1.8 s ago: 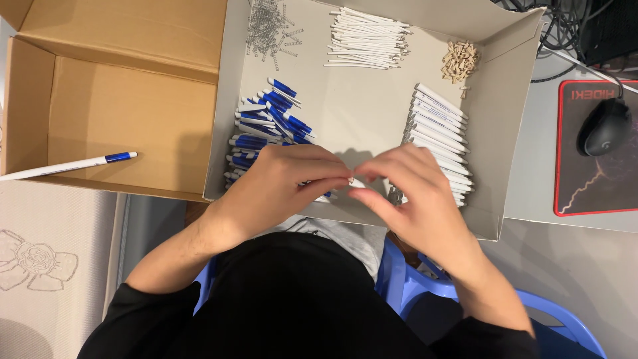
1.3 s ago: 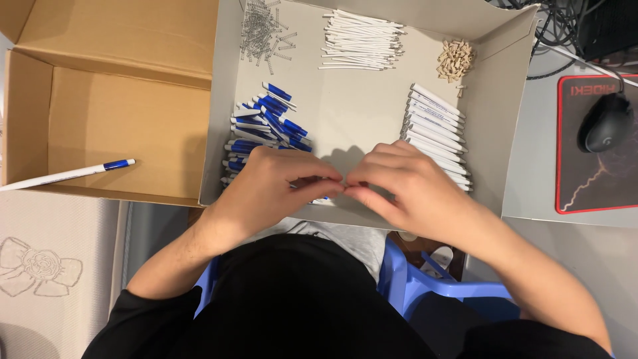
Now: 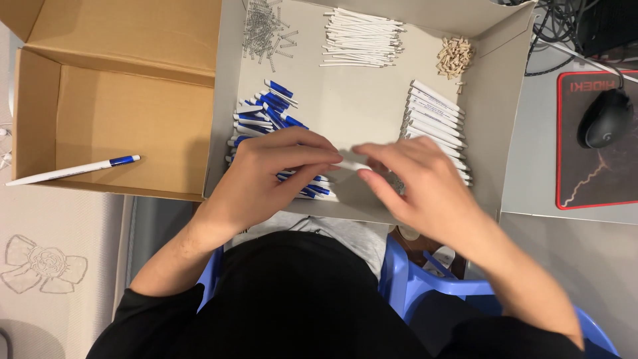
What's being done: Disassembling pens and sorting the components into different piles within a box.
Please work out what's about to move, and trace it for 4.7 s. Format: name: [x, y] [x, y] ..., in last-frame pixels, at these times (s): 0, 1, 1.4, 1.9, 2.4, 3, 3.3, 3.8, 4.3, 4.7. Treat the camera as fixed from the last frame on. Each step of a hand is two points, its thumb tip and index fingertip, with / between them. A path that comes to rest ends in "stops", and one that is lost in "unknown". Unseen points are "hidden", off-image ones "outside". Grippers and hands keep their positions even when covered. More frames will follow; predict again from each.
white pen barrel: [367, 170] [364, 164] [374, 166] [399, 164] [431, 168] [431, 158] [431, 158] hidden hidden hidden
thin white ink refill: hidden [324, 163] [329, 162] [308, 159] [307, 159] [310, 160] [311, 160] [339, 174] [294, 164] [294, 167]
small metal spring: hidden hidden hidden [343, 158] [343, 157] [344, 159] [346, 160] [372, 175] [370, 149] [320, 76]
left hand: [324, 164]/[342, 160] [315, 164]/[326, 161] [291, 156]/[303, 156] [258, 156]/[260, 160] [259, 157]/[261, 159] [262, 157]/[264, 159] [264, 157]/[266, 161] [288, 168]/[290, 166] [249, 164]/[248, 160] [249, 165]/[251, 161]
right hand: [360, 176]/[355, 153] [369, 168]/[361, 161] [383, 170]/[376, 163] [407, 166]/[404, 163] [441, 172]/[440, 165] [450, 165]/[451, 163] [453, 168]/[456, 154] [383, 181]/[381, 175] [381, 153]/[377, 147] [325, 81]/[337, 90]

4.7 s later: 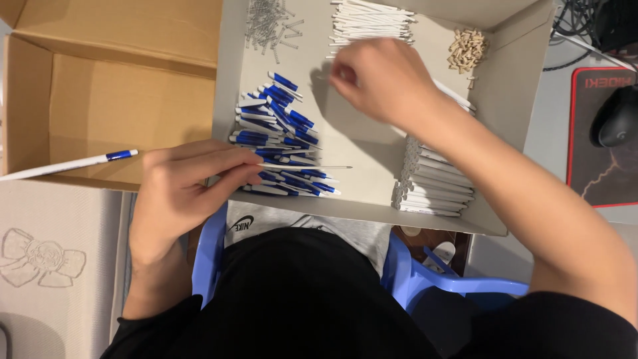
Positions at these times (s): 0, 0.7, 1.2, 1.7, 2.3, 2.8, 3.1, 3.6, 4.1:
thin white ink refill: [302, 167] [305, 140] [386, 43] [375, 27] hidden hidden hidden hidden hidden
white pen barrel: [55, 169] [55, 169] [55, 169] [70, 167] [181, 141] [388, 179] [386, 167] [387, 162] [383, 167]
blue pen cap with white clip: [121, 155] [121, 155] [121, 155] [120, 156] [63, 180] [323, 165] [326, 161] stops
left hand: [255, 164]/[258, 160] [259, 146]/[264, 142] [180, 116]/[164, 93] [108, 165]/[103, 141] [137, 161]/[105, 161] [331, 171]/[329, 162] [326, 169]/[331, 155] [329, 167]/[329, 148] [329, 168]/[330, 145]
right hand: [333, 76]/[345, 85] [299, 117]/[292, 129] [390, 44]/[381, 50] [399, 27]/[404, 36] [391, 138]/[384, 127] [395, 176]/[389, 167] [408, 158]/[400, 158] [403, 163]/[400, 159] [409, 160]/[407, 190]

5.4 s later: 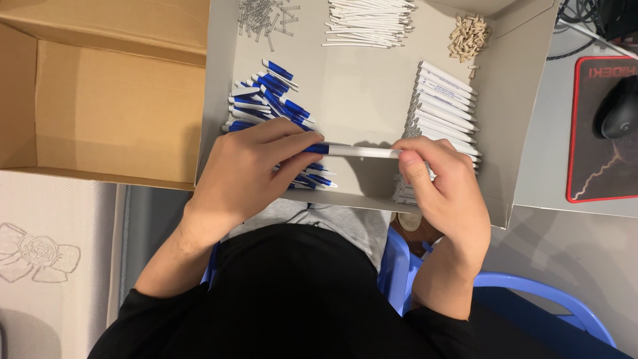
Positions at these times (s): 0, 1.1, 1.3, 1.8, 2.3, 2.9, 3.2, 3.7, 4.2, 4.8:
right hand: [405, 152]/[394, 160] [402, 154]/[395, 173] [395, 158]/[395, 155] [401, 153]/[392, 169] [398, 157]/[385, 163] [396, 160]/[383, 167] [389, 165]/[390, 165] stops

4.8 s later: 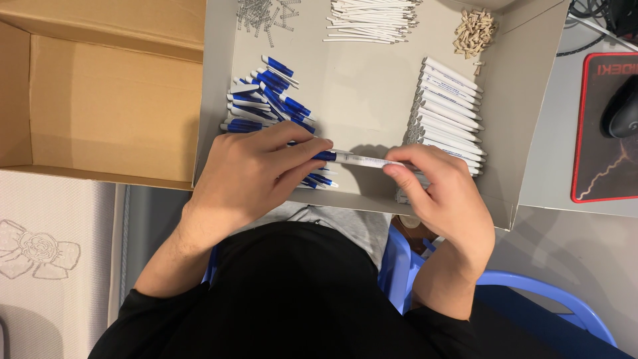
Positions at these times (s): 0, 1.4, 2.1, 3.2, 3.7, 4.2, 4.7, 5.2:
white pen barrel: [377, 163] [381, 165] [385, 161] [379, 161] [367, 153] [363, 147] [369, 132] [369, 132]
blue pen cap with white clip: [324, 156] [326, 156] [325, 150] [307, 138] [308, 140] [309, 142] [331, 152] [342, 169]
left hand: [318, 157]/[327, 145] [320, 158]/[326, 144] [317, 155]/[325, 139] [305, 152]/[312, 128] [302, 150]/[311, 132] [303, 149]/[313, 139] [312, 150]/[329, 136] [332, 170]/[344, 163]
right hand: [390, 166]/[389, 166] [384, 175]/[385, 160] [391, 166]/[388, 162] [385, 170]/[385, 165] [366, 156]/[378, 160] [354, 151]/[379, 166] [348, 167]/[322, 143] [354, 175]/[330, 166]

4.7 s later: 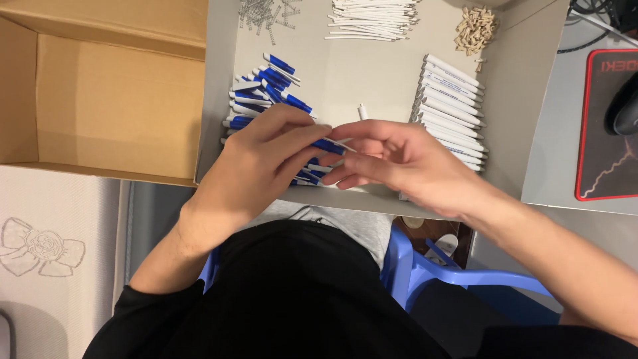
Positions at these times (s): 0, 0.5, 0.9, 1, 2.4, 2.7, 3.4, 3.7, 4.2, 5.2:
white pen barrel: [364, 117] [364, 117] [364, 117] [364, 117] [364, 117] [364, 145] [335, 168] [366, 172] [416, 156] [437, 165]
blue pen cap with white clip: [330, 146] [341, 162] [340, 163] [326, 159] [248, 153] hidden hidden hidden hidden hidden
thin white ink refill: hidden hidden hidden hidden hidden hidden hidden [331, 163] [340, 153] [302, 127]
left hand: [311, 144]/[328, 129] [330, 162]/[342, 155] [326, 162]/[330, 154] [312, 157]/[334, 137] [242, 147]/[211, 169] [245, 142]/[223, 175] [314, 166]/[313, 137] [324, 165]/[331, 158] [284, 156]/[295, 150] [257, 139]/[261, 133]
right hand: [347, 160]/[321, 137] [353, 169]/[330, 160] [355, 175]/[333, 163] [358, 167]/[335, 154] [437, 36]/[453, 36] [349, 134]/[390, 130] [374, 153]/[365, 136] [401, 155]/[374, 145] [427, 144]/[418, 135] [449, 167]/[457, 166]

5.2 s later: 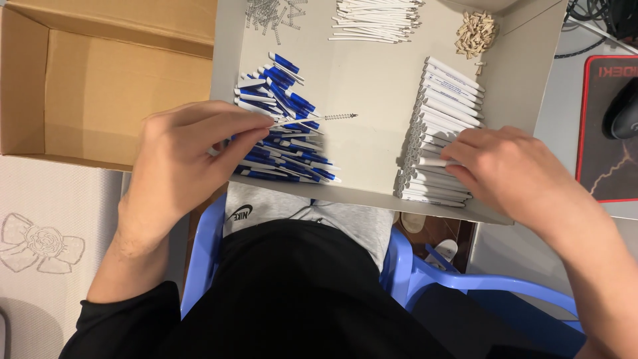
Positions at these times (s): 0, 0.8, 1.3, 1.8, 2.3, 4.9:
thin white ink refill: [308, 120] [323, 131] [346, 153] [301, 116] [308, 115] hidden
small metal spring: [338, 117] [353, 130] [377, 157] [357, 64] [287, 13] hidden
left hand: [263, 130]/[267, 124] [278, 137]/[280, 132] [301, 146]/[307, 148] [255, 121]/[259, 121] [263, 121]/[264, 117] unknown
right hand: [451, 166]/[459, 165] [439, 169]/[451, 157] [388, 160]/[382, 162] [363, 68]/[360, 74] [295, 11]/[297, 12] [439, 76]/[441, 86]

